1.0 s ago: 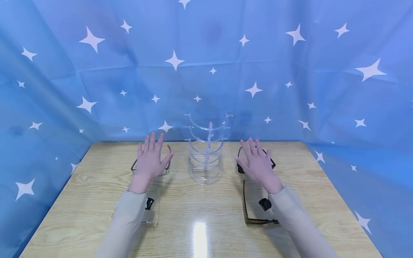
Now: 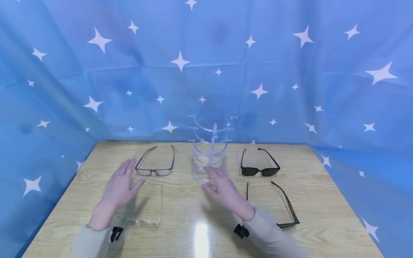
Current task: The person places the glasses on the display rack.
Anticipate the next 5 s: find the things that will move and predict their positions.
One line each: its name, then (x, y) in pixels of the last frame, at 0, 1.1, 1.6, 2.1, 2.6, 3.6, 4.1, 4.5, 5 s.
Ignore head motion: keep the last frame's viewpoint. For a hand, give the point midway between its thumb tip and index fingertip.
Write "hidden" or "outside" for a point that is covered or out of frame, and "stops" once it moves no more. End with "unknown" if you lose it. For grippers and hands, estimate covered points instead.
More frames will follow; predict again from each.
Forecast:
clear glasses with thin gold arms: (137, 219) (137, 219) (137, 219) (137, 219) (143, 221) (177, 210) (194, 203) (201, 197) (207, 185)
left hand: (144, 168) (128, 196) (128, 200) (128, 200) (133, 202) (163, 193) (180, 187) (187, 181) (193, 173)
right hand: (208, 177) (172, 203) (166, 207) (163, 208) (168, 210) (202, 198) (219, 192) (227, 186) (232, 175)

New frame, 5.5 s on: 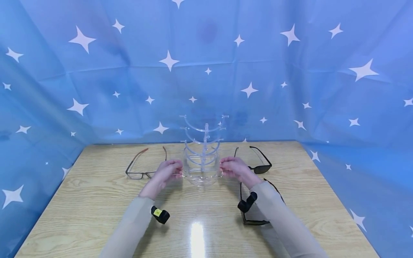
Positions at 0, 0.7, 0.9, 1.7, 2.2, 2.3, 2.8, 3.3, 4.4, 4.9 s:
left hand: (188, 165) (189, 157) (188, 156) (190, 158) (189, 159) (188, 158) (180, 161) (163, 166) (133, 169) (127, 163)
right hand: (225, 164) (224, 155) (223, 154) (225, 155) (225, 155) (225, 155) (226, 157) (217, 164) (185, 170) (172, 168)

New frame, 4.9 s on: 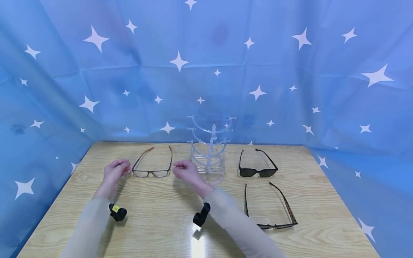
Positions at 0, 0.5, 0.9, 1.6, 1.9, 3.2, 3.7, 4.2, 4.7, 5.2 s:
gray-framed glasses with reddish arms: (150, 172) (151, 172) (151, 172) (147, 176) (145, 179) (164, 203) (182, 205) (193, 205) (202, 198) (206, 185)
left hand: (133, 161) (138, 160) (139, 162) (135, 166) (135, 168) (148, 191) (165, 191) (176, 189) (186, 183) (191, 172)
right hand: (178, 168) (175, 165) (175, 166) (172, 169) (171, 172) (192, 190) (209, 194) (221, 195) (231, 190) (234, 175)

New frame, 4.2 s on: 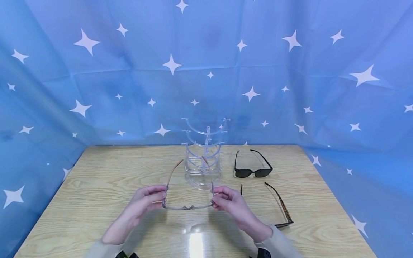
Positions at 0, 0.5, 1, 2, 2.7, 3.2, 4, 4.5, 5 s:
gray-framed glasses with reddish arms: (188, 207) (198, 200) (202, 186) (204, 161) stops
left hand: (172, 192) (181, 186) (186, 174) (186, 155) (188, 151) (189, 152) (185, 157) (187, 166) (195, 175)
right hand: (217, 197) (226, 191) (229, 176) (228, 151) (229, 150) (229, 151) (233, 156) (237, 164) (242, 172)

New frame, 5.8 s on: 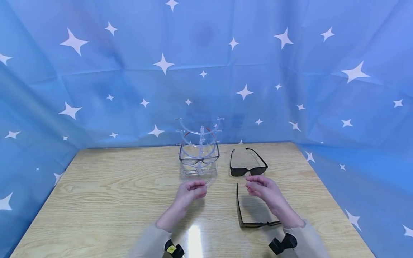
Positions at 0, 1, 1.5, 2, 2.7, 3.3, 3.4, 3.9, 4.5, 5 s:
brown tortoiseshell sunglasses: (265, 224) (265, 224) (265, 224) (265, 224) (264, 223) (256, 217) (255, 216) (248, 211) (237, 205) (225, 198)
left hand: (211, 187) (237, 203) (242, 205) (245, 207) (245, 207) (236, 199) (234, 198) (226, 193) (215, 188) (202, 182)
right hand: (251, 182) (275, 190) (284, 193) (286, 202) (285, 205) (280, 198) (279, 197) (272, 191) (261, 182) (249, 174)

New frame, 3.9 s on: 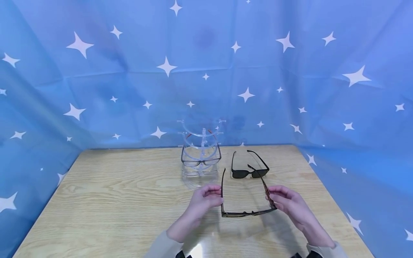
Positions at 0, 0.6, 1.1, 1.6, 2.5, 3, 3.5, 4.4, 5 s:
brown tortoiseshell sunglasses: (249, 213) (238, 207) (226, 199) (216, 188) (207, 161) (204, 151) stops
left hand: (227, 195) (216, 189) (204, 184) (194, 174) (185, 148) (185, 141) (185, 140) (185, 140) (180, 153)
right hand: (273, 193) (262, 184) (251, 176) (240, 165) (230, 143) (228, 137) (228, 137) (228, 137) (233, 146)

